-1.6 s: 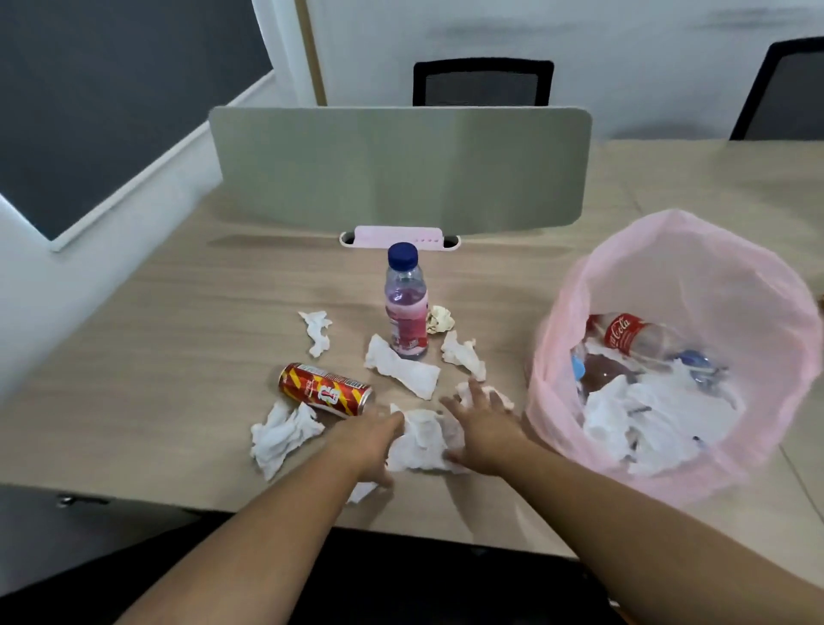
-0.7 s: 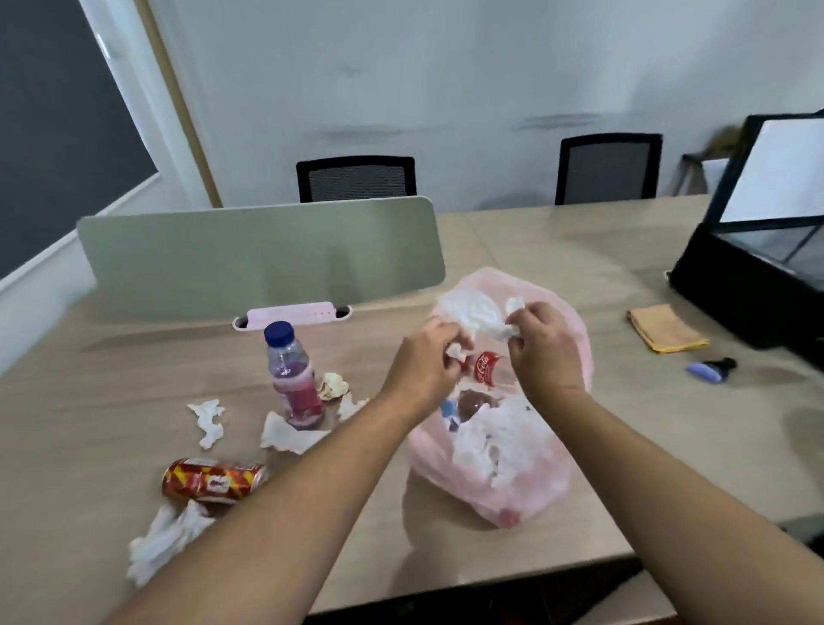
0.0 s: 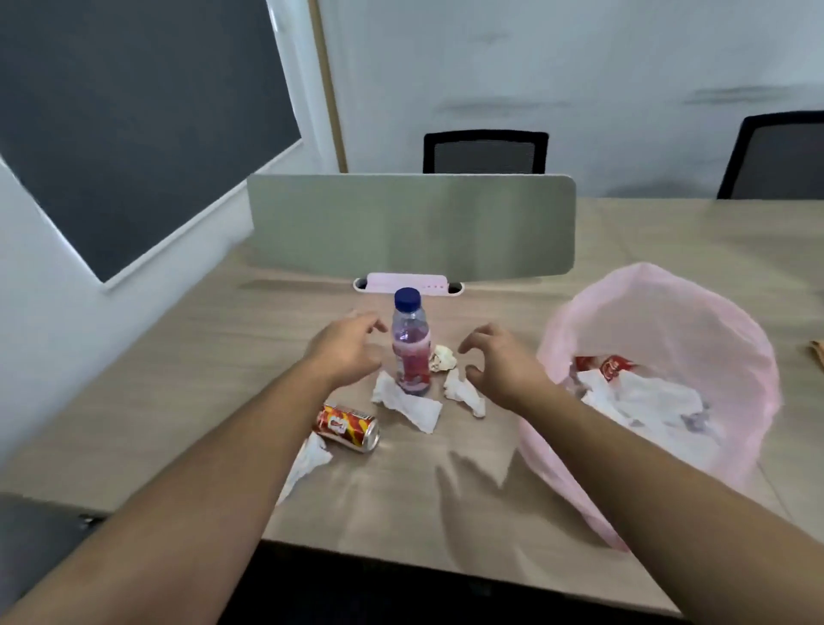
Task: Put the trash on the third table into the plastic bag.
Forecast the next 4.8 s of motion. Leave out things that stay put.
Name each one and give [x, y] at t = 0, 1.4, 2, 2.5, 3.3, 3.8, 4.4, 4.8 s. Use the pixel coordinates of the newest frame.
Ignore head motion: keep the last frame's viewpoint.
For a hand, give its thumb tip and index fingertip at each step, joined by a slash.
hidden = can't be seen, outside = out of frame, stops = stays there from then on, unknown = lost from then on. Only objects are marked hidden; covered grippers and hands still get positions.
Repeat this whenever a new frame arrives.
red and yellow drink can: [342, 427] [342, 427] [342, 427] [342, 427] [342, 439] [362, 311] [581, 348] [617, 369]
pink-label bottle with blue cap: [411, 343] [411, 343] [411, 343] [411, 343] [411, 351] [492, 262] [617, 384] [641, 414]
crumpled white tissue: [305, 464] [388, 324] [607, 394] hidden hidden hidden hidden hidden
long white tissue: [407, 402] [488, 317] [666, 401] hidden hidden hidden hidden hidden
small crumpled white tissue: [465, 393] [522, 290] [673, 377] hidden hidden hidden hidden hidden
left hand: [380, 358]/[384, 334] [369, 317]/[368, 321] [604, 382]/[599, 358] [376, 334]/[375, 318] [333, 451]/[345, 419] [376, 339]/[348, 300] [580, 375]/[570, 329] [628, 404]/[613, 354]
right hand: [468, 366]/[459, 349] [532, 307]/[519, 306] [678, 381]/[666, 356] [473, 303]/[472, 279] [408, 322]/[409, 300] [498, 193]/[518, 167] [626, 413]/[643, 387] [671, 429]/[687, 411]

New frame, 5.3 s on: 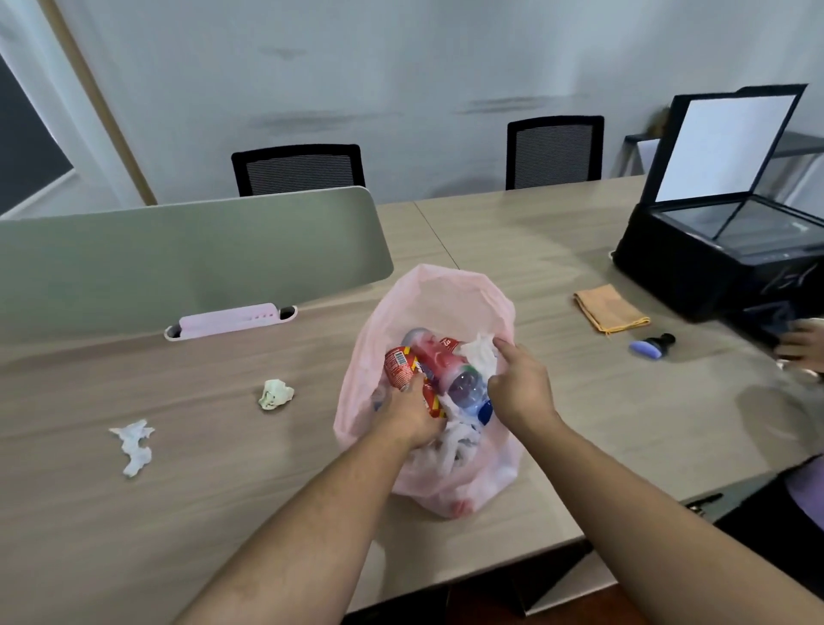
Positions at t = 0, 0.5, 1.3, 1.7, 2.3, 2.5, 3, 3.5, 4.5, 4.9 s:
pink plastic bag: [431, 389] [431, 389] [431, 389] [431, 389] [431, 389] [431, 389] [431, 389] [408, 387] [195, 438] [203, 430]
small twisted white tissue: [133, 446] [133, 446] [133, 446] [138, 429] [338, 303] [418, 352] [447, 399] hidden hidden hidden
yellowish tissue ball: [276, 394] [276, 394] [279, 394] [279, 363] [426, 270] [470, 320] [242, 364] stops
left hand: [445, 419]/[422, 371] [345, 406]/[342, 372] [163, 488]/[150, 463] [162, 453]/[150, 422] [362, 352]/[357, 310] [428, 404]/[432, 381] [370, 427]/[368, 399] [305, 421]/[325, 389] [32, 529]/[32, 459] outside
right hand: [505, 377]/[497, 334] [397, 365]/[389, 330] [260, 419]/[256, 398] [259, 395]/[258, 375] [421, 317]/[413, 282] [464, 372]/[457, 338] [481, 372]/[488, 342] [481, 349]/[468, 305] [268, 399]/[255, 352] [301, 513]/[278, 510]

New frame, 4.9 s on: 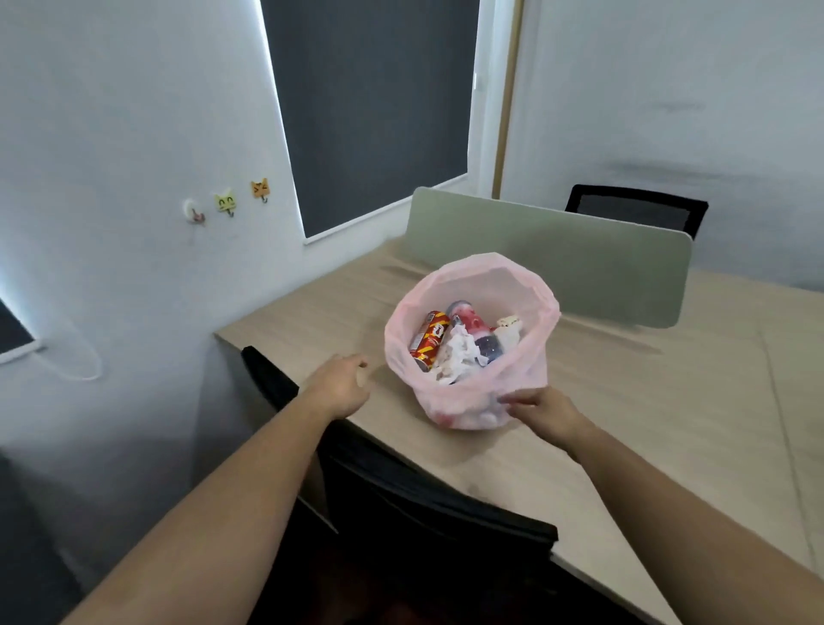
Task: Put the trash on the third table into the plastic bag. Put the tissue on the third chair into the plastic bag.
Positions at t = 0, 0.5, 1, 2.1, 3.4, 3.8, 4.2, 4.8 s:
black mesh office chair: [406, 503] [398, 523] [272, 548] [160, 567] stops
torn white tissue: hidden hidden [343, 555] [343, 555] [331, 479] [402, 301] [467, 343] [470, 344]
flat white tissue: hidden hidden outside outside [316, 518] [325, 369] [427, 327] [435, 351]
left hand: [365, 389]/[367, 362] [325, 450]/[323, 447] [138, 501]/[138, 445] outside/[317, 573] [291, 536]/[299, 536] [315, 393]/[321, 385] [428, 352]/[427, 341] [436, 347]/[442, 324]
right hand: [509, 409]/[496, 399] [441, 527]/[437, 551] outside/[205, 619] [406, 566]/[399, 566] [348, 464]/[342, 468] [429, 299]/[419, 297] [499, 342]/[478, 326] [512, 342]/[484, 341]

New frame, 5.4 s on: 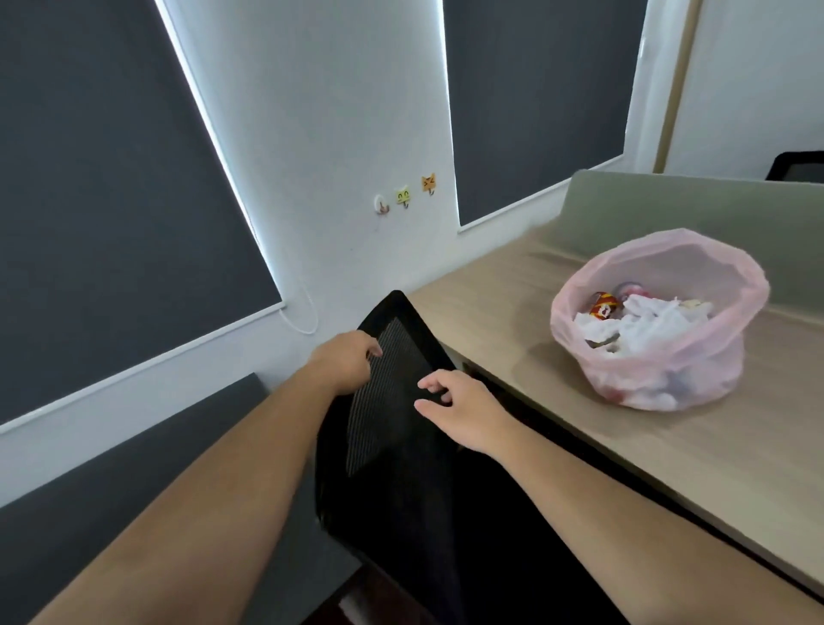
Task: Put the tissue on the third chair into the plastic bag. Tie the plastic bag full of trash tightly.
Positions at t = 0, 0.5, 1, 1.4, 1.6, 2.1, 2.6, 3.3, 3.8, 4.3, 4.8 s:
pink plastic bag: [661, 320] [661, 320] [661, 320] [661, 320] [661, 320] [661, 320] [661, 320] [642, 320] [668, 313] [670, 310] [669, 292]
black mesh office chair: [393, 432] [408, 419] [466, 464] [534, 487] [562, 495] [589, 491] [561, 485] stops
left hand: [360, 361]/[382, 352] [339, 429]/[370, 393] [443, 481]/[459, 438] [515, 461]/[511, 423] [574, 467]/[557, 429] [656, 461]/[621, 427] [619, 348]/[598, 349] [585, 316]/[587, 295] [607, 265]/[604, 246] [554, 237]/[558, 244] [547, 207]/[556, 209]
right hand: [416, 400]/[415, 384] [310, 498]/[356, 435] [425, 494]/[451, 503] [534, 494]/[569, 494] [600, 495]/[638, 494] [702, 503]/[724, 493] [719, 367]/[718, 375] [692, 319]/[706, 305] [799, 295]/[808, 270] outside outside

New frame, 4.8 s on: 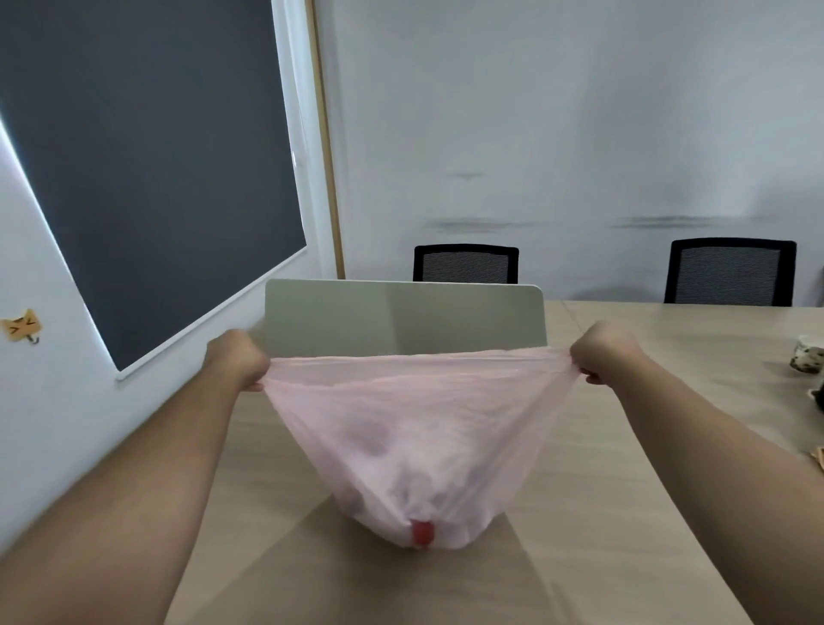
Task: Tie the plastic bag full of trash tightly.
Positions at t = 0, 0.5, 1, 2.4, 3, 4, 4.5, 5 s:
pink plastic bag: [420, 442] [419, 465] [416, 493] [437, 492] [455, 496] [461, 502] [442, 511] [442, 508]
left hand: [245, 363]/[258, 366] [234, 406]/[243, 405] [288, 393]/[297, 397] [372, 402]/[372, 390] [391, 420]/[393, 442] [409, 422]/[427, 430] [407, 428]/[400, 429] [425, 437]/[416, 413]
right hand: [589, 362]/[582, 361] [594, 377]/[590, 379] [355, 506]/[378, 399] [422, 464]/[414, 471] [436, 485]/[428, 494] [494, 417]/[564, 412] [454, 412]/[469, 435] [462, 437]/[444, 427]

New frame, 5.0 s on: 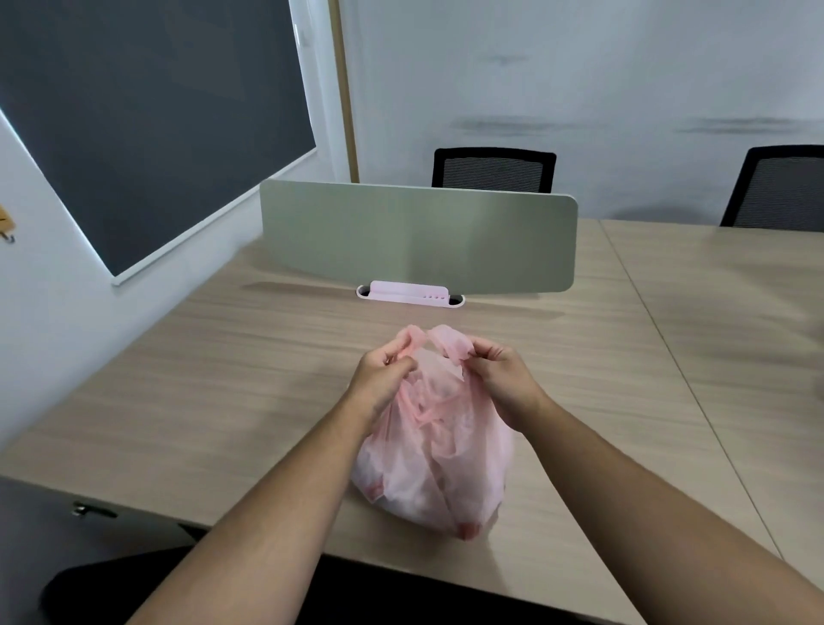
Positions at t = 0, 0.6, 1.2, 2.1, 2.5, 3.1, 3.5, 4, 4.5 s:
left hand: [420, 362]/[413, 336] [407, 335]/[441, 343] [432, 390]/[434, 369] [441, 380]/[446, 373] [409, 376]/[405, 400] [427, 395]/[421, 411] [367, 414]/[362, 416] [422, 368]/[423, 385] [409, 388]/[400, 397]
right hand: [461, 365]/[441, 354] [444, 394]/[444, 375] [473, 366]/[454, 357] [456, 358]/[446, 366] [483, 354]/[469, 361] [459, 364]/[450, 362] [493, 391]/[493, 395] [464, 396]/[455, 382] [440, 373]/[449, 381]

